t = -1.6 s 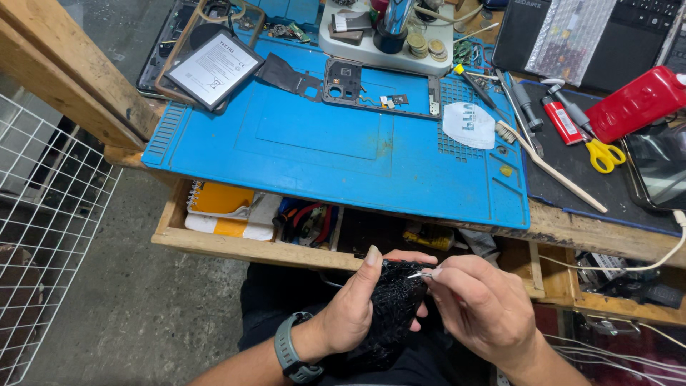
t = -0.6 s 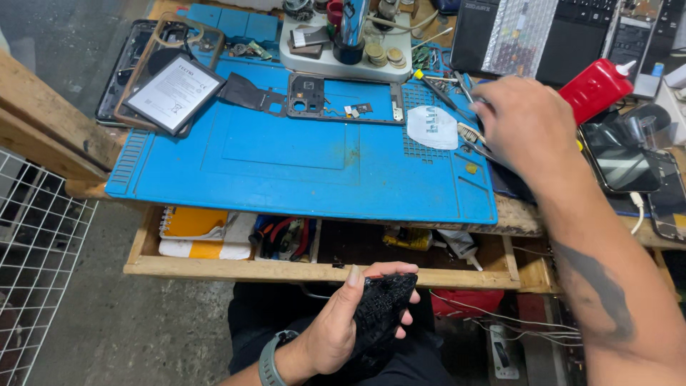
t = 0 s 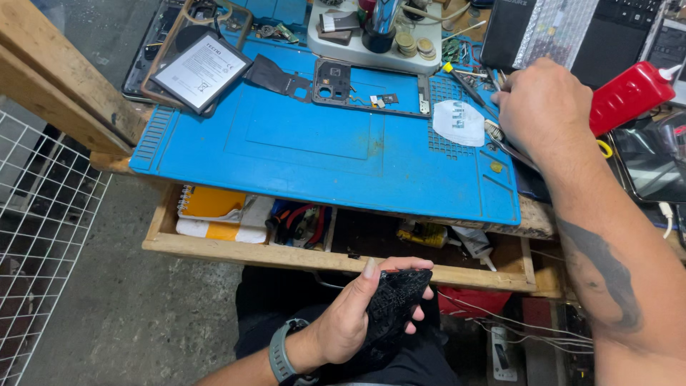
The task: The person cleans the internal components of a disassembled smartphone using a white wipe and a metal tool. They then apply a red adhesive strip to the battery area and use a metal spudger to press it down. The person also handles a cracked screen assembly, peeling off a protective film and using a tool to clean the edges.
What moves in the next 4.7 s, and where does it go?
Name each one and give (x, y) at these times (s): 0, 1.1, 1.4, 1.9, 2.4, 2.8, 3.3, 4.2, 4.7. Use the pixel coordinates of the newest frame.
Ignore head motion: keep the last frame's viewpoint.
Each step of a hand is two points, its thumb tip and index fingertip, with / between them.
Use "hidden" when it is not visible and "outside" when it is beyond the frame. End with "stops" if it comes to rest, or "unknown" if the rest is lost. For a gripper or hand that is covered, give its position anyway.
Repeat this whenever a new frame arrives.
black smartphone with cracked screen: (392, 306) (393, 305) (394, 308) (396, 310) (395, 312) (396, 312) (396, 314) (408, 322) (415, 324)
slim silver utility knife: (494, 80) (546, 143) (427, 276) (404, 292) (400, 289) (401, 289) (402, 292) (415, 304) (423, 307)
left hand: (370, 258)/(426, 263) (372, 258)/(427, 263) (374, 260)/(428, 264) (382, 272)/(434, 271) (385, 276)/(437, 272) (384, 277)/(433, 269) (385, 280)/(432, 271) (398, 293)/(439, 284) (407, 295)/(445, 294)
right hand: (493, 100)/(511, 97) (565, 141)/(573, 123) (442, 269)/(438, 258) (414, 288)/(417, 276) (412, 286)/(414, 275) (414, 286)/(414, 275) (417, 287)/(417, 278) (432, 294)/(424, 287) (441, 307)/(429, 291)

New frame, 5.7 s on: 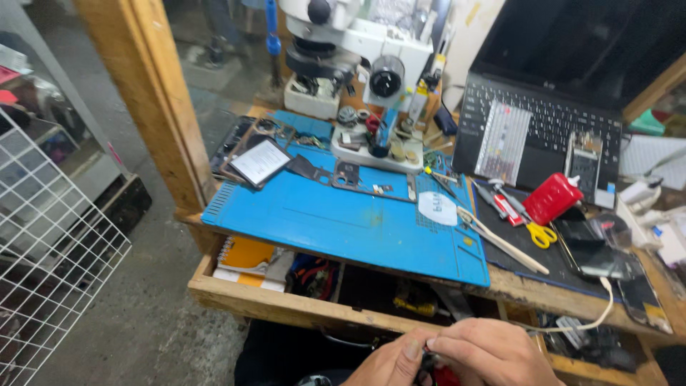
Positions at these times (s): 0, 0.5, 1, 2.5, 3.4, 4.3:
black smartphone with cracked screen: (426, 367) hidden hidden (400, 213) (393, 187) (389, 256)
slim silver utility knife: hidden hidden hidden (484, 239) (457, 196) (457, 196)
left hand: (413, 340)/(445, 341) (439, 357)/(464, 362) unknown
right hand: (449, 362)/(439, 341) (462, 378)/(454, 359) (472, 362)/(465, 347) (461, 217)/(470, 208) (408, 205)/(413, 188) (437, 304)/(422, 296)

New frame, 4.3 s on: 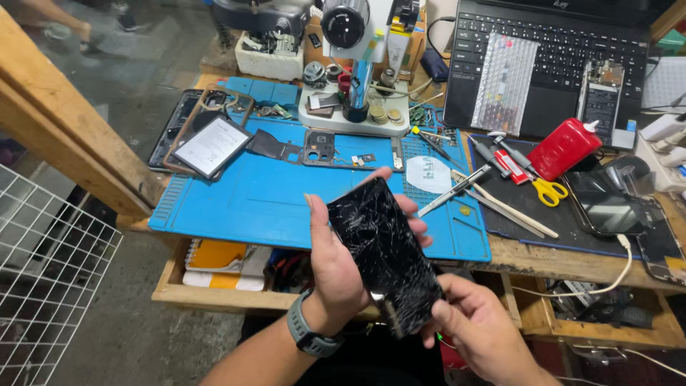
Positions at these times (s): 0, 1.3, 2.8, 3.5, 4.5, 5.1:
black smartphone with cracked screen: (385, 255) (374, 317) (378, 322) (383, 331) (388, 340) (389, 342)
white plastic pry card with lettering: (429, 174) (429, 174) (438, 162) (460, 280) (434, 305) (432, 308)
left hand: (304, 193)/(386, 169) (330, 246)/(404, 247) (354, 245)/(419, 265) (361, 266)/(420, 285) (375, 292)/(421, 304) (376, 295)/(421, 319)
right hand: (436, 304)/(421, 296) (536, 215)/(557, 194) (431, 168)/(450, 156) (443, 279)/(438, 265) (419, 311)/(413, 295) (414, 317)/(411, 301)

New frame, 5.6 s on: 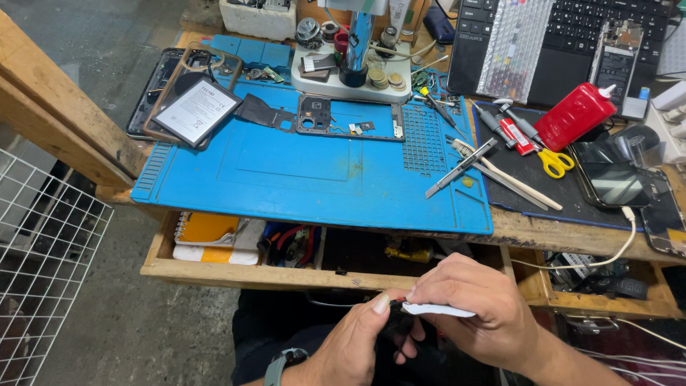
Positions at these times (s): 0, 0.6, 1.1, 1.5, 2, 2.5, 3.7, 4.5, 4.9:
black smartphone with cracked screen: (392, 335) (405, 339) (407, 340) (408, 339) (411, 334) (409, 334) (335, 134) (301, 178) (314, 179)
white plastic pry card with lettering: (438, 310) (450, 328) (457, 325) (459, 318) (461, 309) (455, 316) (538, 146) (535, 139) (535, 139)
metal tweezers: (511, 187) (511, 187) (511, 187) (511, 187) (511, 187) (511, 187) (511, 187) (493, 164) (493, 172)
left hand: (380, 298)/(424, 310) (393, 307)/(430, 312) (395, 310)/(432, 311) (396, 310)/(434, 318) (395, 310)/(436, 318) (392, 316)/(430, 322) (312, 135)/(280, 77) (253, 219)/(239, 95) (321, 219)/(313, 115)
right hand: (417, 311)/(414, 297) (422, 321)/(420, 306) (435, 325)/(426, 309) (436, 326)/(430, 312) (438, 321)/(432, 310) (435, 324)/(426, 311) (516, 160)/(557, 124) (491, 177)/(497, 168) (498, 183)/(504, 177)

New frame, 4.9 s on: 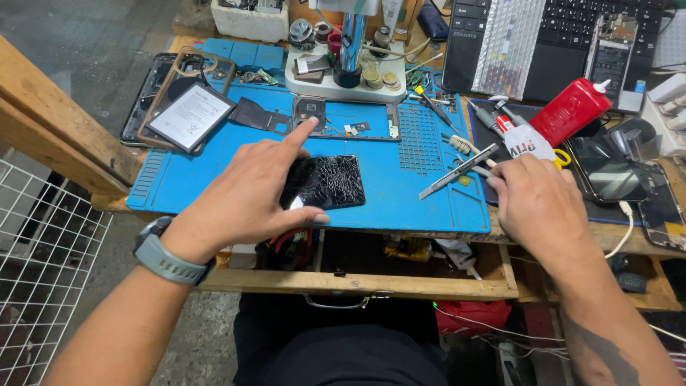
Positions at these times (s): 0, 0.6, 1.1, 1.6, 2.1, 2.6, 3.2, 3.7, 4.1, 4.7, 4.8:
black smartphone with cracked screen: (311, 183) (339, 193) (344, 191) (342, 188) (322, 185) (322, 185) (342, 188) (343, 189) (343, 192) stops
metal tweezers: (487, 174) (565, 141) (450, 180) (452, 180) (447, 176) (440, 186) (444, 159) (445, 180) (443, 185) (442, 187) (438, 188)
left hand: (319, 222)/(308, 120) (355, 225)/(360, 136) (388, 227)/(369, 176) (399, 217)/(377, 162) (420, 171)/(410, 164) (427, 164)/(422, 160) (391, 232)/(379, 166) (389, 225)/(369, 179) (391, 227)/(366, 184) stops
right hand: (495, 182)/(501, 176) (564, 154)/(570, 154) (429, 183)/(427, 173) (425, 177)/(427, 165) (429, 180)/(430, 164) (477, 168)/(457, 176) (433, 176)/(430, 167) (417, 172)/(422, 173) (413, 177)/(422, 178) stops

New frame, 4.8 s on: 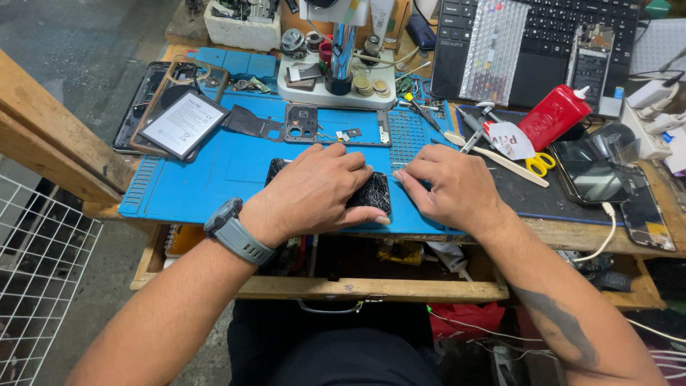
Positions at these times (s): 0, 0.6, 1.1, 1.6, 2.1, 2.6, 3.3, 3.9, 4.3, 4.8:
black smartphone with cracked screen: (334, 192) (353, 187) (353, 187) (350, 193) (345, 188) (341, 194) (346, 191) stops
metal tweezers: (426, 183) (407, 166) (409, 165) (406, 168) (402, 163) (401, 166) (404, 163) (404, 168) (428, 166) (430, 165)
left hand: (383, 224)/(356, 183) (389, 213)/(357, 181) (385, 208)/(363, 178) (377, 223)/(364, 179) (373, 217)/(366, 171) (373, 226)/(365, 177) (375, 226)/(372, 175) (374, 232)/(370, 178) (375, 235)/(373, 179) (373, 232)/(376, 174)

